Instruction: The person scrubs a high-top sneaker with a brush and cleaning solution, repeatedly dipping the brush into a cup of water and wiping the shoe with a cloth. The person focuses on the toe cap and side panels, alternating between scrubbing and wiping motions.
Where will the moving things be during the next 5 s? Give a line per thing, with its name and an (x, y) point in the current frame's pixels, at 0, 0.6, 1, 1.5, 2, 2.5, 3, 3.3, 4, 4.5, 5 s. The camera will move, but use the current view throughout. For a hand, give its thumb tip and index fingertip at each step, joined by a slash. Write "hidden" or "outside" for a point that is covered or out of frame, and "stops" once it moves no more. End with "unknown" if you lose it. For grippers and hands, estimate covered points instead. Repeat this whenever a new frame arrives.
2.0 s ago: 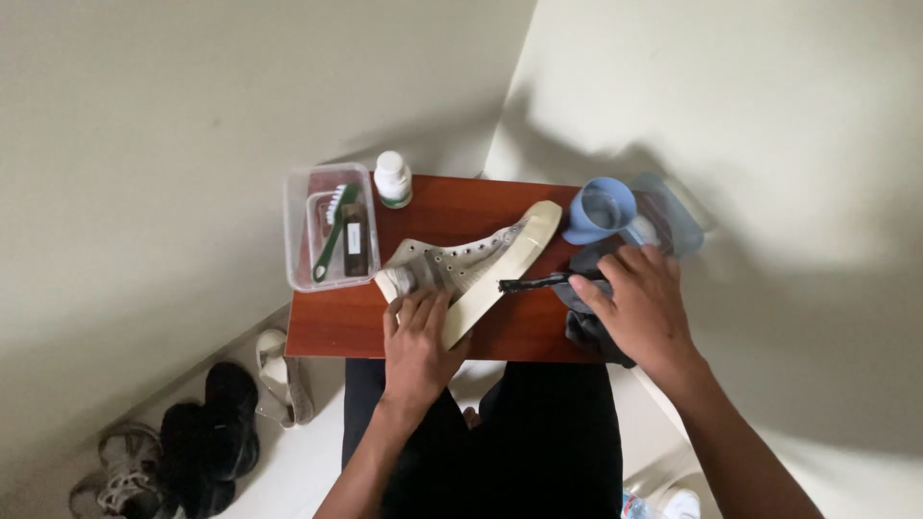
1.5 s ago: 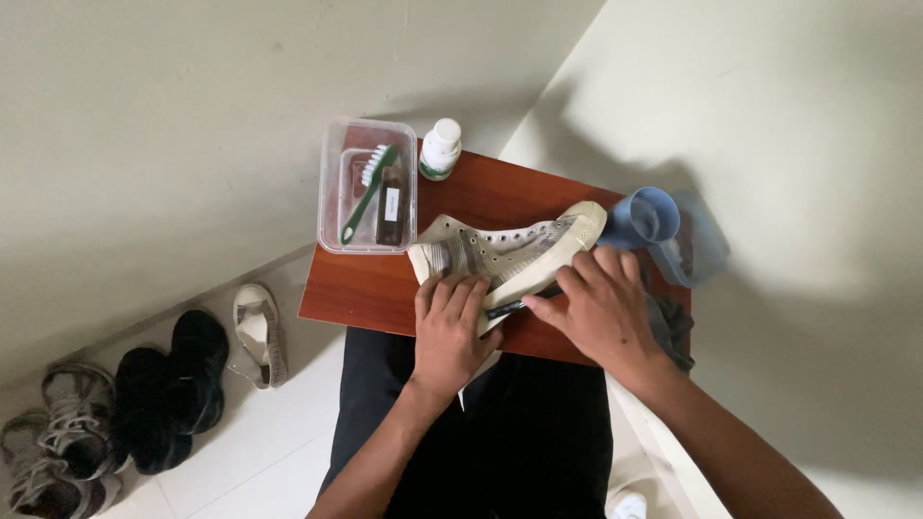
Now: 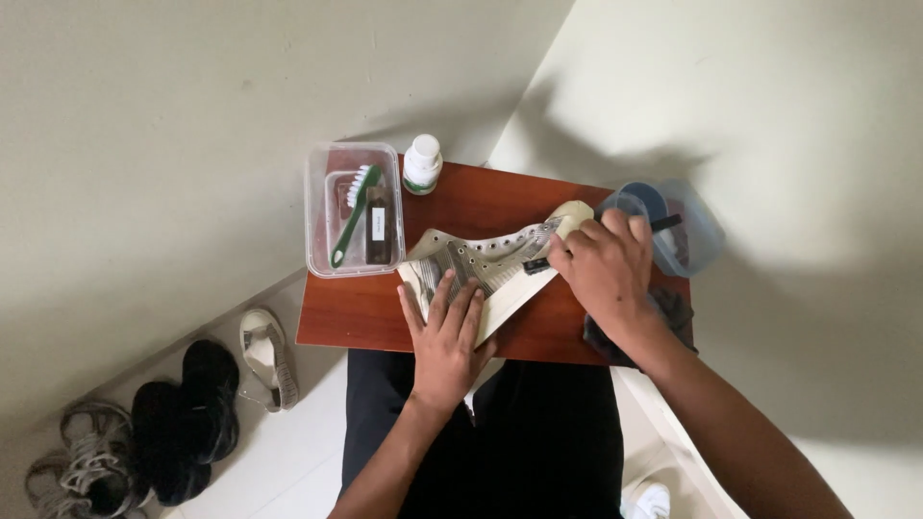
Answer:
black toothbrush: (601, 244) (573, 261) (594, 248) (588, 263) (576, 279) (570, 287) (570, 279) (561, 277) (570, 261) (590, 253) (600, 258)
right hand: (553, 232)/(578, 254) (520, 257)/(546, 270) (546, 237)/(568, 255) (540, 259)/(558, 276) (533, 270)/(552, 289) (523, 279)/(543, 295) (524, 272)/(544, 290) (513, 268)/(534, 284) (521, 258)/(537, 274) (543, 239)/(560, 263) (552, 250)/(565, 272)

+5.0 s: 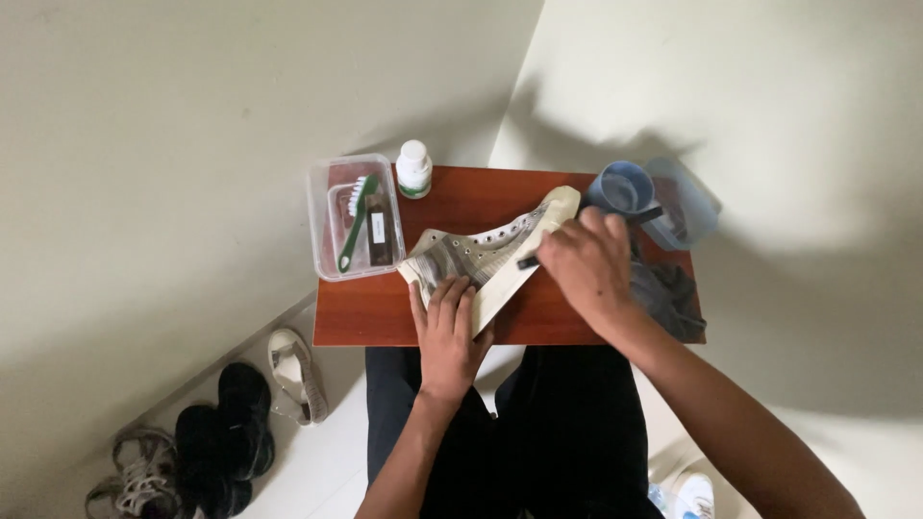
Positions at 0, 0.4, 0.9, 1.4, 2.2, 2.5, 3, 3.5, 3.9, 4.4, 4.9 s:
black toothbrush: (590, 238) (582, 255) (583, 237) (569, 257) (551, 259) (550, 253) (553, 259) (570, 253) (559, 268) (535, 278) (550, 256)
right hand: (543, 235)/(558, 255) (540, 251)/(555, 269) (540, 236)/(557, 254) (529, 252)/(546, 270) (503, 257)/(527, 275) (504, 255)/(522, 267) (506, 260)/(526, 275) (533, 250)/(549, 270) (518, 264)/(536, 284) (490, 277)/(510, 294) (504, 265)/(519, 275)

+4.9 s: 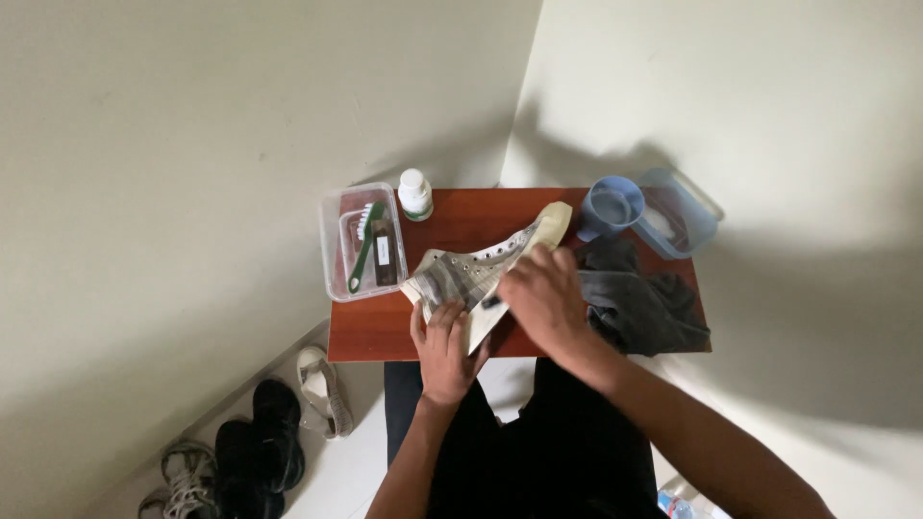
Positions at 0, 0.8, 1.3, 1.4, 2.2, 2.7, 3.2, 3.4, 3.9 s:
black toothbrush: (541, 270) (557, 250) (568, 255) (545, 277) (591, 250) (553, 254) (557, 240) (556, 231) (545, 250)
right hand: (498, 280)/(513, 290) (515, 249)/(530, 266) (530, 248)/(548, 268) (505, 278)/(521, 291) (550, 239)/(565, 263) (507, 266)/(524, 268) (522, 246)/(535, 259) (520, 248)/(532, 250) (507, 261)/(521, 264)

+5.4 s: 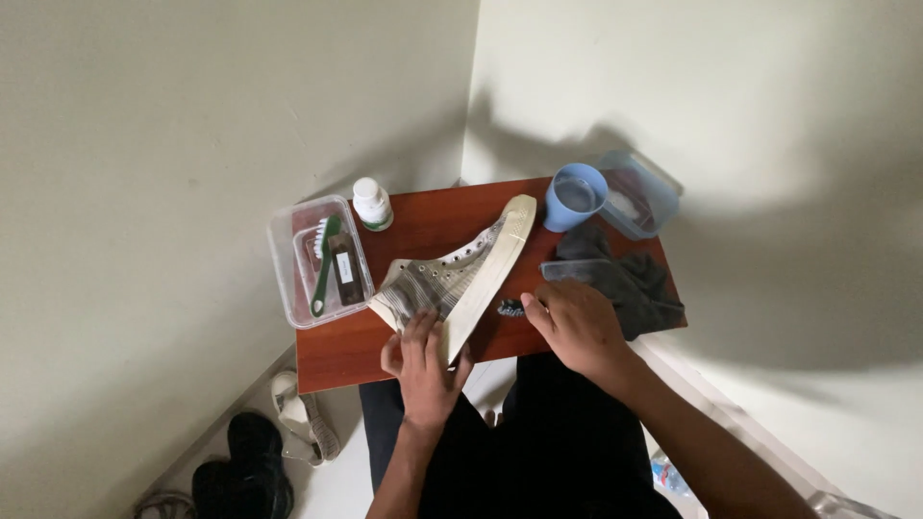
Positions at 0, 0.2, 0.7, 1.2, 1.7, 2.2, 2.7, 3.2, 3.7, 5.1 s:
black toothbrush: (560, 310) (558, 329) (528, 341) (555, 298) (522, 347) (547, 291) (515, 334) (529, 331) (541, 315) (517, 343)
right hand: (528, 296)/(551, 319) (527, 312)/(555, 333) (491, 321)/(516, 349) (515, 281)/(544, 305) (477, 330)/(509, 348) (497, 273)/(533, 300) (467, 323)/(498, 342) (486, 318)/(511, 333) (495, 292)/(525, 323) (468, 322)/(502, 349)

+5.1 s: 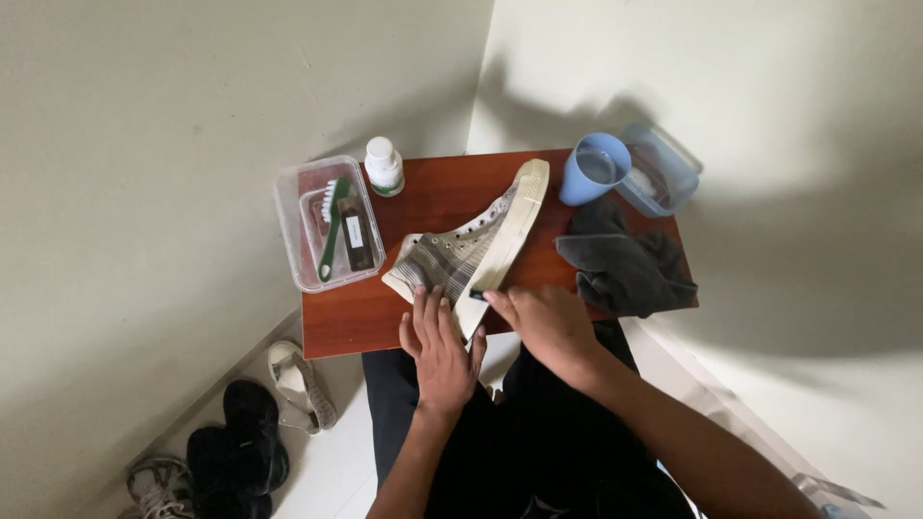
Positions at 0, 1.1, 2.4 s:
black toothbrush: (534, 311) (542, 293) (541, 325)

